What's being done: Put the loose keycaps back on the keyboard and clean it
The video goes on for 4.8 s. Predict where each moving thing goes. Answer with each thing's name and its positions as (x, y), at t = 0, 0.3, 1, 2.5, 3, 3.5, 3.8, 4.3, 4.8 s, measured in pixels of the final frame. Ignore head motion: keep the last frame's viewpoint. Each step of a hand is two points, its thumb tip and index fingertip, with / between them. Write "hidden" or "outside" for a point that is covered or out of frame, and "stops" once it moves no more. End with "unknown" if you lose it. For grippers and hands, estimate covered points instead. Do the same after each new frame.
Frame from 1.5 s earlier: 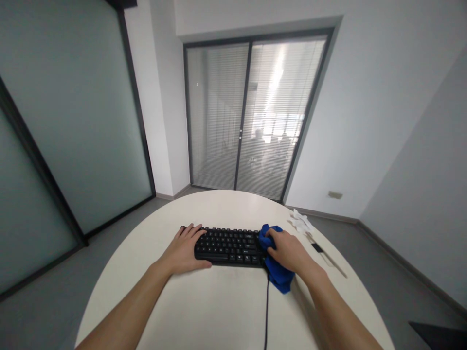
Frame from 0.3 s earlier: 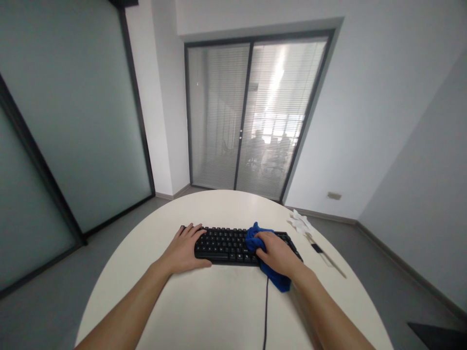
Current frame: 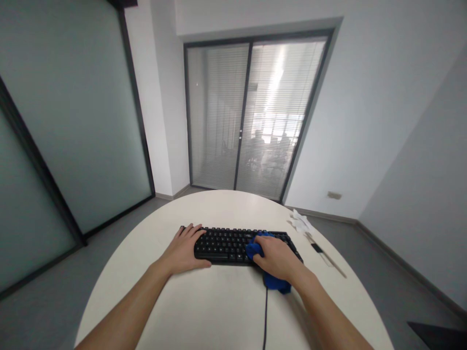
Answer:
blue cleaning cloth: (267, 263) (260, 254) (244, 253) (283, 257) (284, 257) (281, 254) (280, 253) (273, 256) (305, 253)
right hand: (258, 253)/(258, 251) (250, 248)/(247, 232) (224, 260)/(218, 243) (269, 236)/(267, 231) (272, 233)/(272, 231) (270, 232)/(270, 229) (270, 237)/(267, 231) (266, 254)/(261, 248) (306, 230)/(305, 227)

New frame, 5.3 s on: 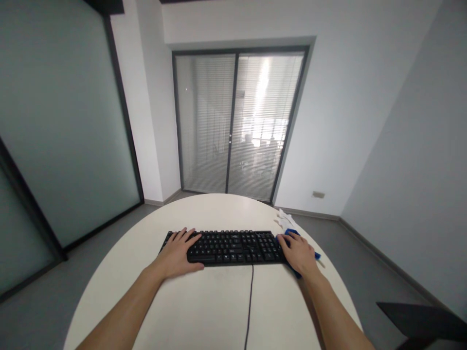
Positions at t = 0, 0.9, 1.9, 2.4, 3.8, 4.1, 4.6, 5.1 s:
black keyboard: (222, 248) (226, 238) (233, 235) (233, 236) (236, 236) (243, 238) (258, 239) (264, 235)
left hand: (201, 267)/(201, 235) (203, 254)/(198, 235) (228, 295)/(221, 241) (215, 285)/(222, 245) (216, 269)/(225, 266) (214, 266)/(220, 264) (217, 283)/(224, 265) (217, 284)/(225, 261)
right hand: (278, 237)/(279, 236) (236, 271)/(257, 254) (222, 279)/(237, 247) (245, 291)/(232, 249) (222, 278)/(231, 252) (235, 285)/(240, 258) (257, 280)/(259, 257) (254, 270)/(258, 250)

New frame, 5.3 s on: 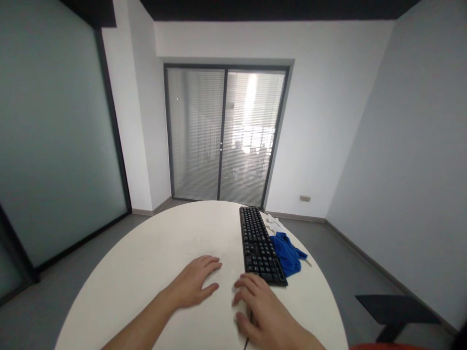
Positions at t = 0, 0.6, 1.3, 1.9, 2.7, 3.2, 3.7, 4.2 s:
left hand: (215, 287)/(222, 267) (251, 280)/(261, 273) (247, 279)/(255, 276) (215, 255)/(217, 242) (212, 259)/(208, 244) (212, 259)/(208, 244) unknown
right hand: (244, 317)/(236, 302) (264, 330)/(279, 349) unknown

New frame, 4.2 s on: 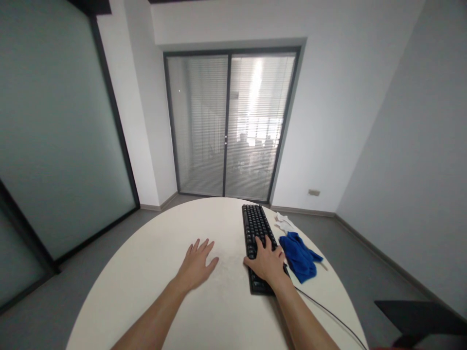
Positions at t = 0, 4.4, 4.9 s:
black keyboard: (261, 244) (146, 266) (138, 256)
blue cleaning cloth: (300, 256) (240, 257) (241, 255)
left hand: (217, 258)/(213, 243) (150, 275)/(135, 252) (148, 262)/(131, 241)
right hand: (248, 259)/(258, 238) (245, 269)/(233, 253) (246, 268)/(235, 251)

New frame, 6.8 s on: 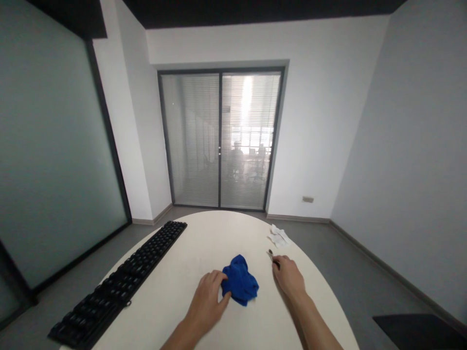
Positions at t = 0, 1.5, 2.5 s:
blue cleaning cloth: (239, 280) (224, 281) (226, 283)
small brush and cotton swabs: (276, 261) (231, 279) (222, 278)
right hand: (277, 263)/(272, 262) (228, 281)/(227, 263) (272, 246)/(268, 240)

